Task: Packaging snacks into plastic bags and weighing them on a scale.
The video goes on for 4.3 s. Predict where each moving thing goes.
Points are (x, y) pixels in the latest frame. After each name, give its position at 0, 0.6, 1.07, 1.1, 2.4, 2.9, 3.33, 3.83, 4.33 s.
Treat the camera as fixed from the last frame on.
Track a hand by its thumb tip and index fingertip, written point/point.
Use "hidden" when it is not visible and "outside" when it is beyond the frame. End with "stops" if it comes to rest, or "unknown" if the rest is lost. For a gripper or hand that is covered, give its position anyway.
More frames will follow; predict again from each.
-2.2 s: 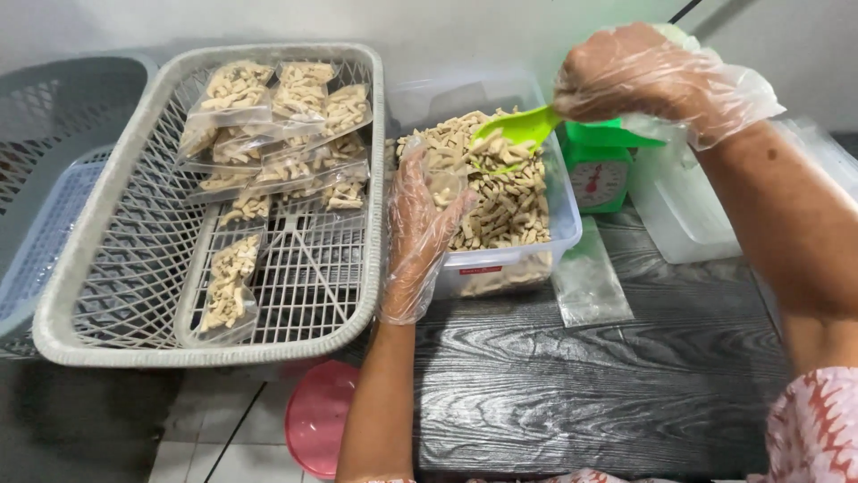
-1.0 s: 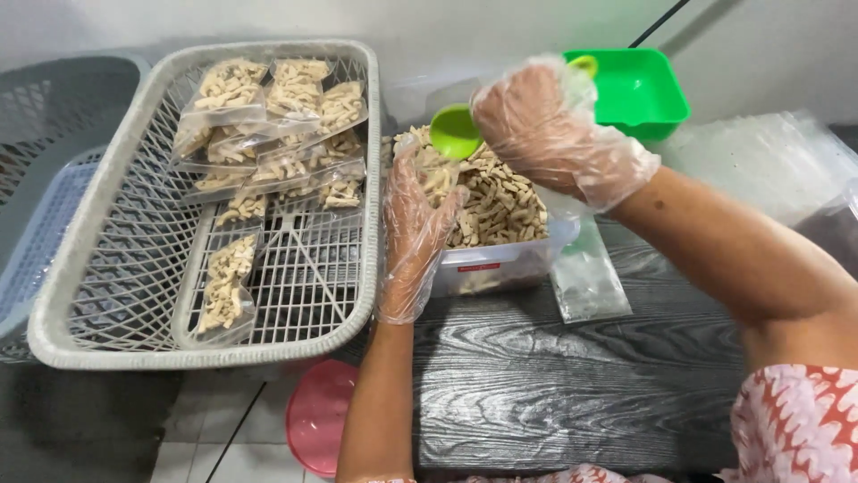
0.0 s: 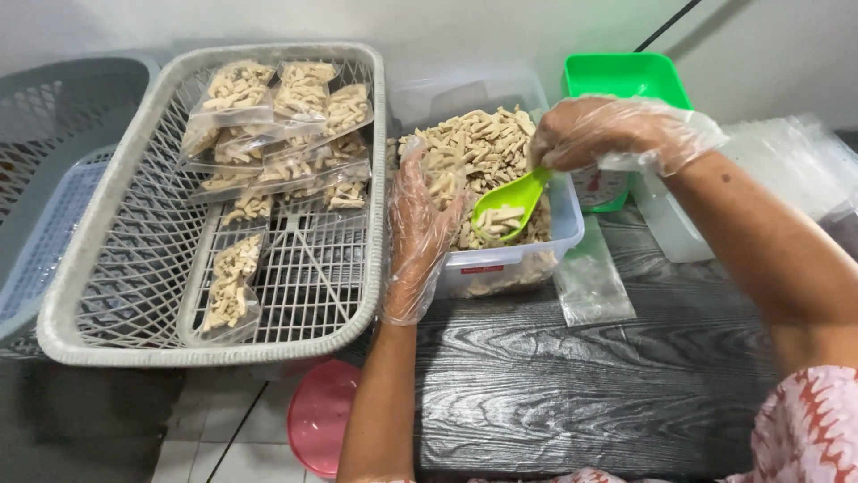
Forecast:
lime green plastic scoop: (516, 201) (453, 142) (468, 118) (479, 115) (511, 235) stops
small clear plastic bag: (444, 178) (441, 182) (444, 179) (444, 177) (454, 161) (468, 167) (486, 159) (508, 152) (647, 36)
left hand: (475, 193)/(428, 141) (487, 165)/(443, 137) (477, 191)/(426, 149) (478, 191)/(426, 148) (475, 180)/(443, 153) (497, 201)/(439, 145) (508, 207)/(461, 152) (507, 209)/(483, 164) (484, 203)/(479, 178)
right hand: (548, 173)/(541, 173) (482, 101)/(531, 118) (504, 75)/(547, 114) (515, 81)/(552, 111) (468, 132)/(466, 123) (472, 125)/(501, 133) (505, 99)/(523, 114) (538, 98)/(551, 115) (697, 32)/(695, 37)

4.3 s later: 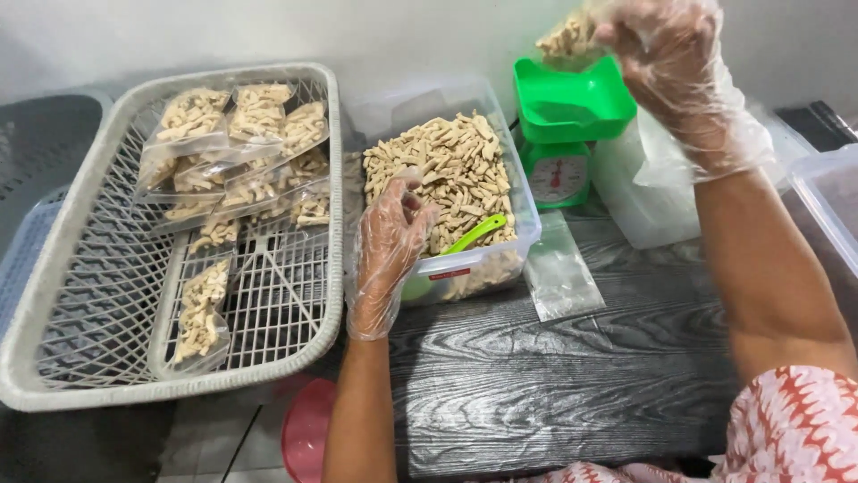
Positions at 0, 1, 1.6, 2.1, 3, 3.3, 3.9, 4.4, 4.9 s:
small clear plastic bag: (571, 38) (571, 98) (571, 98) (573, 96) (437, 218) (444, 219) stops
left hand: (430, 209)/(424, 186) (436, 206)/(428, 189) (443, 205)/(425, 189) (445, 206)/(425, 189) (453, 207)/(440, 182) (448, 203)/(440, 191) (422, 202)/(423, 205) (412, 199)/(416, 206) (430, 204)/(425, 206)
right hand: (609, 32)/(607, 37) (606, 127)/(615, 116) (653, 123)/(651, 103) (604, 107)/(615, 100) (447, 176)/(444, 172) (450, 184)/(444, 174) (445, 204)/(441, 194) stops

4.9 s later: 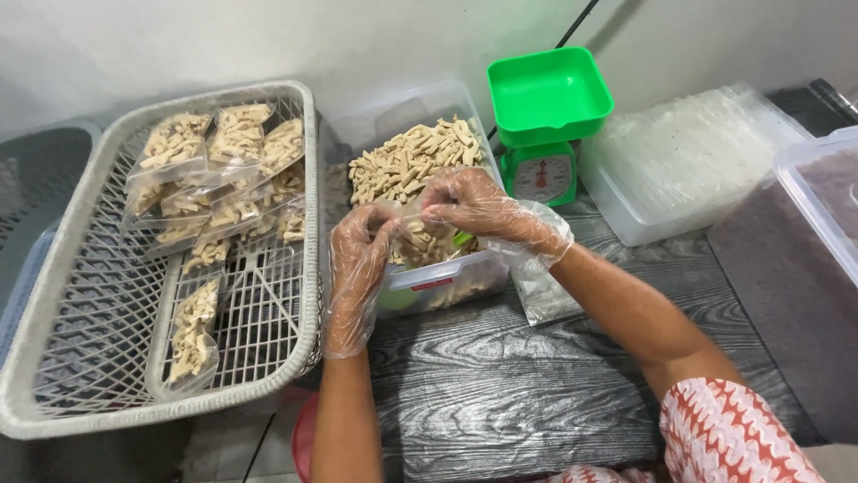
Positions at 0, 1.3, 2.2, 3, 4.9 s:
small clear plastic bag: (421, 235) (417, 234) (420, 234) (409, 222) (209, 280)
left hand: (404, 215)/(400, 217) (402, 217)/(393, 218) (400, 215)/(394, 216) (362, 200)/(365, 202) (331, 244)/(358, 218)
right hand: (421, 218)/(422, 208) (421, 223)/(421, 215) (423, 221)/(424, 211) (432, 189)/(425, 180) (230, 242)/(197, 260)

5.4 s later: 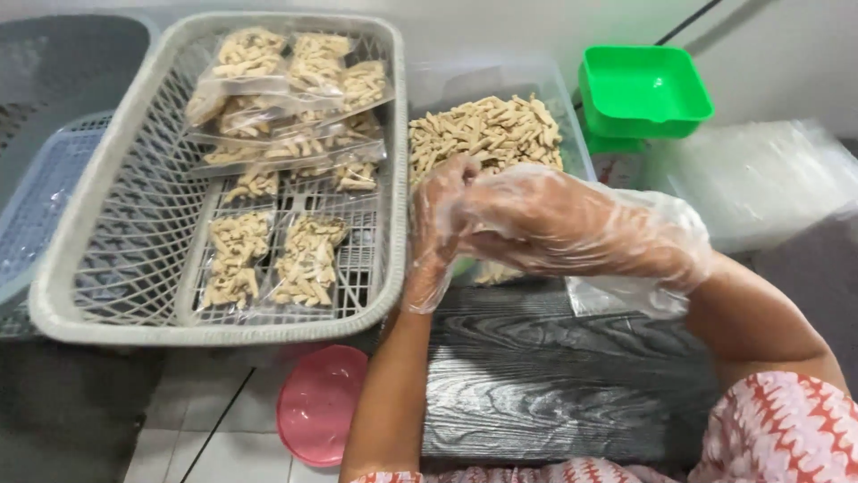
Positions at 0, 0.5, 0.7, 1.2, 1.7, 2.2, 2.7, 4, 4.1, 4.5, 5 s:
lime green plastic scoop: (527, 224) (527, 224) (527, 224) (527, 224) (527, 224) (527, 224) (527, 224) (527, 224) (491, 234) (491, 201) (490, 156)
small clear plastic bag: hidden (596, 265) (596, 265) (599, 260) (632, 240) (622, 116) (535, 175) (458, 154) (467, 166) stops
left hand: (475, 181)/(459, 173) (497, 182)/(485, 183) (496, 181)/(483, 183) (496, 184)/(482, 186) (497, 184)/(484, 187) (504, 157)/(491, 146) (489, 147)/(446, 90) (516, 187)/(445, 119) (517, 186)/(445, 113) (520, 181)/(451, 115) (511, 185)/(448, 113)
right hand: (461, 234)/(447, 216) (611, 327)/(608, 280) (612, 322)/(601, 280) (619, 310)/(608, 290) (658, 249)/(657, 245) (745, 144)/(751, 143) (598, 199)/(595, 200) (487, 178)/(477, 170) (489, 218)/(482, 214) (480, 229)/(469, 222) (501, 234)/(485, 218)

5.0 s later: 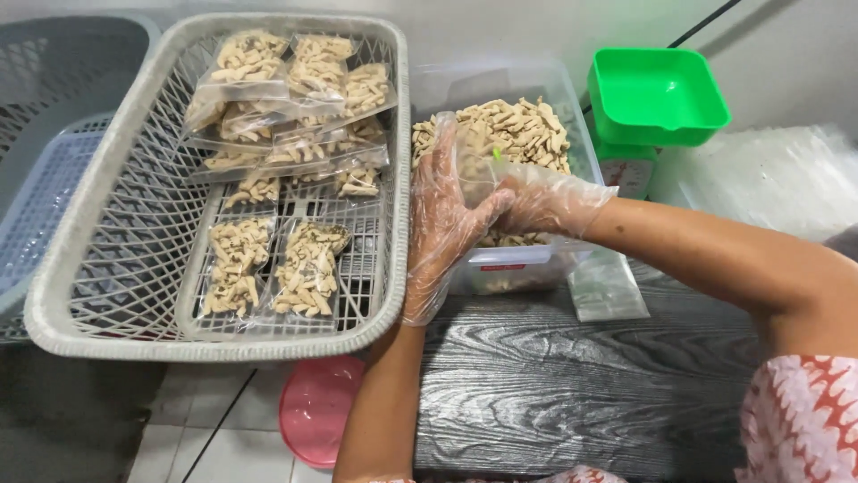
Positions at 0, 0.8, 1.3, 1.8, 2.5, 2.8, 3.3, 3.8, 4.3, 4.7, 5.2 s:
lime green plastic scoop: (497, 157) (529, 226) (564, 112) (527, 97) (493, 174) (511, 161) (535, 228) (560, 167) (502, 125) (527, 116) (498, 144)
left hand: (520, 190)/(455, 114) (517, 195)/(456, 124) (510, 193)/(452, 130) (507, 191)/(439, 125) (512, 186)/(446, 122) (514, 183)/(450, 124) (512, 188)/(451, 127) (508, 187)/(448, 128) (510, 195)/(452, 125) (510, 195)/(450, 133) (509, 187)/(441, 125)
right hand: (507, 237)/(490, 220) (551, 209)/(556, 198) (631, 88)/(665, 92) (593, 83)/(614, 117) (511, 191)/(514, 192) (536, 208)/(541, 202) (550, 213)/(564, 196) (594, 149)/(631, 158) (549, 111)/(586, 138) (577, 92)/(591, 110) (479, 187)/(479, 191)

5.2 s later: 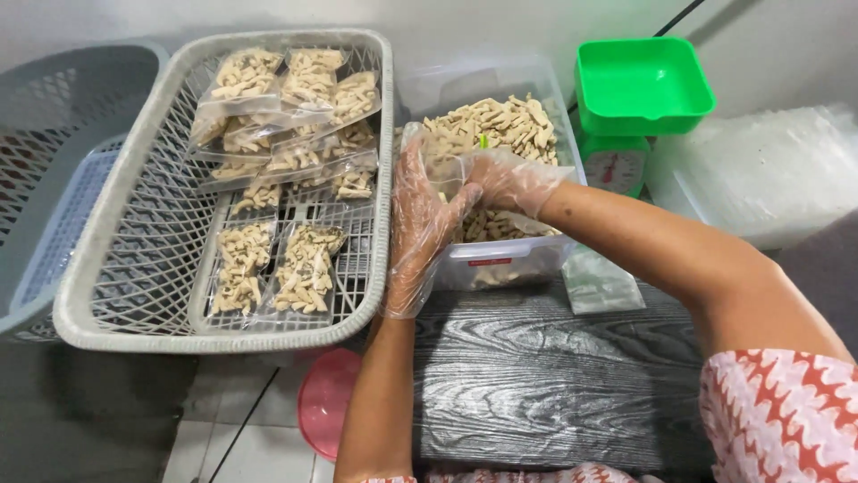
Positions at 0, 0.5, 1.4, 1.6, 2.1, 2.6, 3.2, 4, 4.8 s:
lime green plastic scoop: (484, 142) (523, 218) (482, 124) (550, 64) (447, 127) (449, 137) (462, 142) (503, 161) (525, 211)
small clear plastic bag: (445, 169) (448, 169) (454, 180) (449, 182) (447, 189) (450, 183) stops
left hand: (486, 183)/(420, 127) (485, 179)/(422, 127) (490, 189)/(436, 133) (486, 194)/(427, 135) (462, 185)/(425, 133) (479, 182)/(428, 135) (480, 185)/(436, 138) (488, 187)/(431, 132) (493, 190)/(436, 135)
right hand: (470, 184)/(471, 189) (545, 216)/(538, 191) (506, 97)/(567, 105) (494, 107)/(521, 132) (507, 128)/(495, 160) (507, 130)/(502, 160) (528, 128)/(523, 145) (475, 203)/(475, 201) (545, 189)/(538, 178)

